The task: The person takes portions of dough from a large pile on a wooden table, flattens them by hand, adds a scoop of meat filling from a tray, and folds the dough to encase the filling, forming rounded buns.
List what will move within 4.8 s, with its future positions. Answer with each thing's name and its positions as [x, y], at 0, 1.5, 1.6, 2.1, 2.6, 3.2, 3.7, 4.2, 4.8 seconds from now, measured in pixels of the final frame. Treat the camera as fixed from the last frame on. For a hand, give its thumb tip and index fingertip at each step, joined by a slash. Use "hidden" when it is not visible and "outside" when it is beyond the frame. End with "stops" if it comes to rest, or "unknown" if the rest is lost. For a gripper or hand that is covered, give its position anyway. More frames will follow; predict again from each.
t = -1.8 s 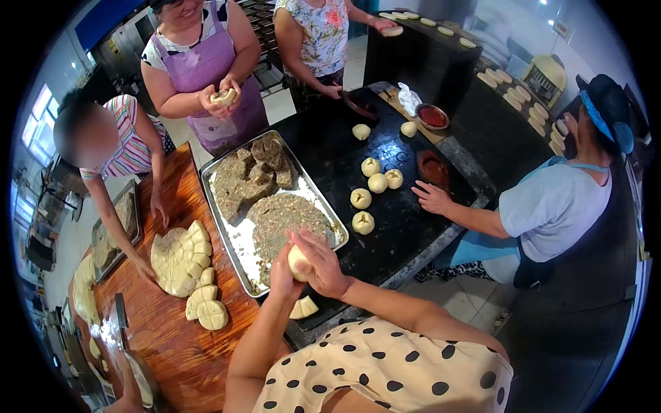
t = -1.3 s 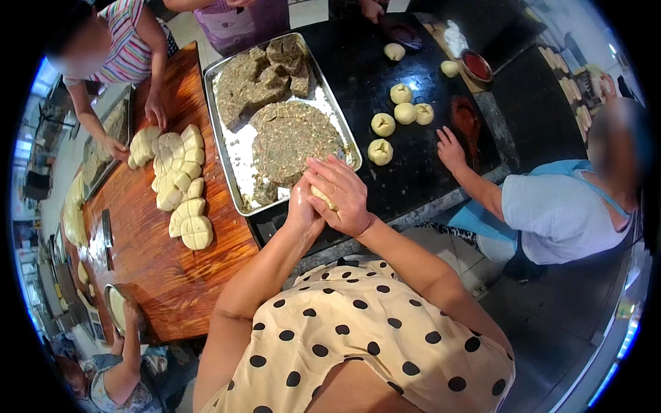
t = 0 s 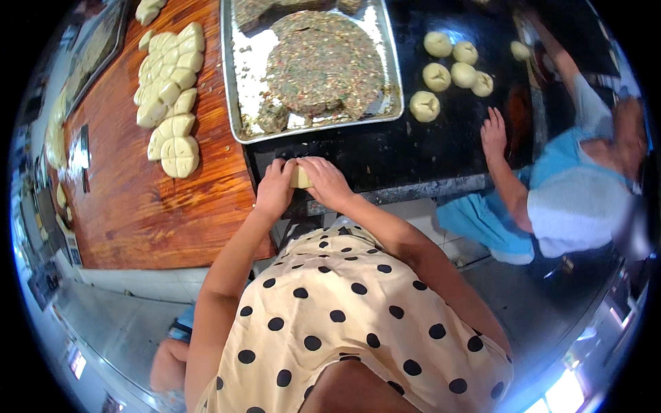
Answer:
pale dough portion: [305, 177] [379, 165] [380, 165] [384, 165] [386, 161] [316, 152] [374, 157] stops
pale dough portion: [294, 177] [314, 186] [311, 184] [313, 187] [301, 197] [287, 207] [301, 179] [304, 165] [298, 167]
left hand: [289, 186]/[294, 160] [317, 200]/[313, 174] [310, 198]/[310, 172] [307, 199]/[316, 176] [297, 206]/[305, 185] [285, 217]/[291, 193] [297, 188]/[306, 169] [303, 179]/[309, 149] [303, 199]/[305, 175]
right hand: [307, 190]/[300, 160] [374, 139]/[393, 119] [374, 138]/[393, 119] [388, 129]/[400, 120] [391, 151]/[412, 141] [325, 166]/[319, 161] [382, 155]/[387, 153] [397, 129]/[422, 127] [379, 127]/[409, 124]

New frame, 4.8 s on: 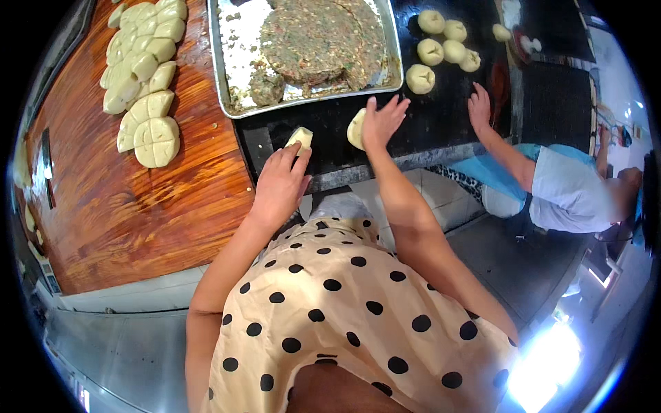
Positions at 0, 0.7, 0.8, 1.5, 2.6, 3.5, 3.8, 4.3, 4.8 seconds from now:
pale dough portion: [362, 129] [351, 149] [349, 152] [317, 158] [295, 162] [331, 125] [339, 108] [365, 76] [378, 69]
chunk of meat filling: hidden hidden hidden [373, 71] [374, 76] [376, 82] [359, 97] [364, 71] [379, 71]
left hand: [304, 176]/[307, 149] [318, 144]/[315, 127] [315, 140]/[325, 127] [308, 151]/[314, 143] [287, 150]/[297, 143] [323, 113]/[334, 109] [322, 77]/[347, 78] [348, 46]/[358, 51] [377, 52]/[374, 49]
right hand: [371, 99]/[400, 96] [361, 154]/[362, 146] [357, 158]/[358, 149] [365, 82]/[397, 45] [365, 73]/[412, 56] [358, 89]/[387, 45] [336, 112]/[375, 60] [420, 63]/[395, 49] [398, 45]/[383, 36]

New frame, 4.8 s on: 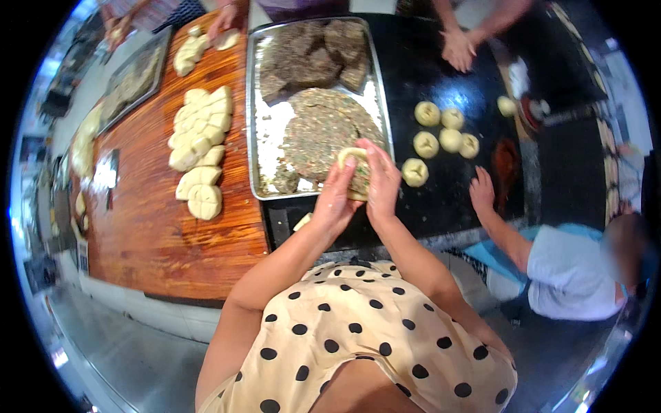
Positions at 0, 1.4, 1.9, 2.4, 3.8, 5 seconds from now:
pale dough portion: [354, 172] [316, 170] [320, 179] [324, 189] [323, 197] [339, 220]
chunk of meat filling: [356, 173] hidden hidden [324, 188] hidden [344, 219]
left hand: [349, 160]/[355, 155] [310, 155]/[324, 151] [319, 154]/[337, 162] [306, 151]/[329, 156] [311, 176]/[329, 172] [340, 205]/[350, 180]
right hand: [370, 151]/[361, 143] [323, 161]/[324, 146] [333, 164]/[327, 154] [336, 165]/[327, 147] [325, 183]/[317, 171] [322, 224]/[334, 192]

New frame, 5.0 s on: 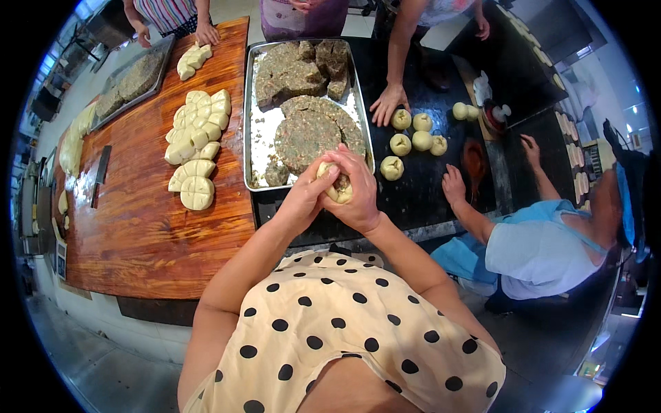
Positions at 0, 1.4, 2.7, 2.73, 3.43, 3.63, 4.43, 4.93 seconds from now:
pale dough portion: [335, 183] [330, 180] [411, 180] [413, 175] [390, 181] [378, 203] [443, 125] [440, 121]
pale dough portion: [293, 216] [293, 216] [293, 216] [293, 216] [293, 216] [293, 216] [295, 210] [314, 216]
left hand: [336, 167]/[341, 153] [310, 140]/[334, 139] [403, 150]/[417, 159] [405, 145]/[419, 156] [381, 157]/[393, 160] [373, 177]/[381, 178] [299, 215]/[298, 212] [316, 227]/[310, 204]
right hand: [319, 189]/[332, 152] [319, 164]/[325, 164] [422, 167]/[418, 156] [426, 163]/[421, 152] [391, 177]/[398, 154] [380, 192]/[380, 180] [449, 119]/[451, 117] [392, 207]/[388, 202]

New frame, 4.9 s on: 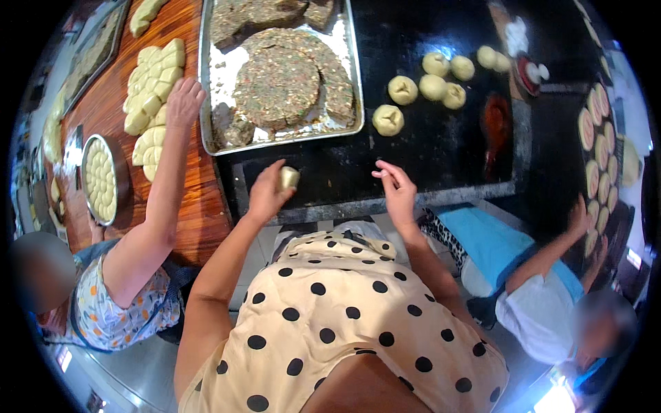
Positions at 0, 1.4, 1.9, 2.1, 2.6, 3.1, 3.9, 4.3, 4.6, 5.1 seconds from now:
pale dough portion: [288, 178] [349, 172] [354, 173] [363, 177] [358, 172] [346, 186] [274, 190] [264, 183] [267, 172] [271, 159]
left hand: [291, 191]/[283, 163] [307, 188]/[313, 186] [304, 198]/[310, 197] [306, 201]/[310, 199] [303, 200]/[308, 198] [328, 174]/[327, 161] [270, 177]/[287, 172] [270, 177]/[278, 168] [270, 166]/[277, 156] [268, 146]/[279, 141]
right hand: [384, 172]/[380, 165] [367, 137]/[396, 136] [363, 153]/[395, 145] [353, 144]/[385, 140] [370, 166]/[389, 157] [353, 188]/[359, 179] [339, 117]/[345, 115] [329, 125]/[347, 104] [321, 123]/[344, 110] [320, 119]/[348, 102]

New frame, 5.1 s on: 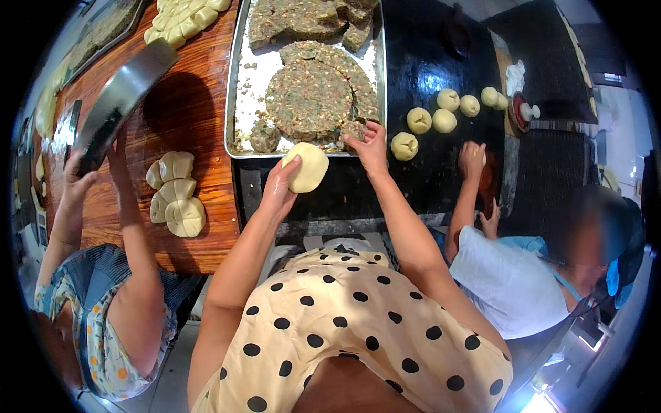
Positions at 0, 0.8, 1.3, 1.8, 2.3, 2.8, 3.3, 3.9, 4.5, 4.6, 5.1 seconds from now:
pale dough portion: [306, 167] [359, 160] [372, 167] [366, 163] [339, 157] [364, 145] [350, 158] [345, 167] [371, 166] [359, 163] [372, 187]
chunk of meat filling: [353, 132] [355, 161] [373, 165] [365, 160] [339, 152] hidden hidden [341, 165] [371, 163] [371, 166] [375, 180]
left hand: [299, 155]/[305, 152] [347, 144]/[355, 137] [365, 150]/[372, 135] [349, 130]/[369, 134] [319, 119]/[338, 128] [337, 121]/[353, 118] [345, 132]/[353, 135] [327, 138]/[345, 135] [356, 141]/[370, 131] [354, 147]/[364, 135] [373, 152]/[386, 145]
right hand: [343, 137]/[368, 124] [403, 148]/[385, 132] [393, 145]/[386, 130] [408, 138]/[381, 123] [344, 147]/[339, 131] [361, 132]/[356, 117] [364, 140]/[350, 130] [381, 151]/[355, 129] [401, 146]/[391, 128] [369, 148]/[372, 130] [410, 168]/[383, 149]

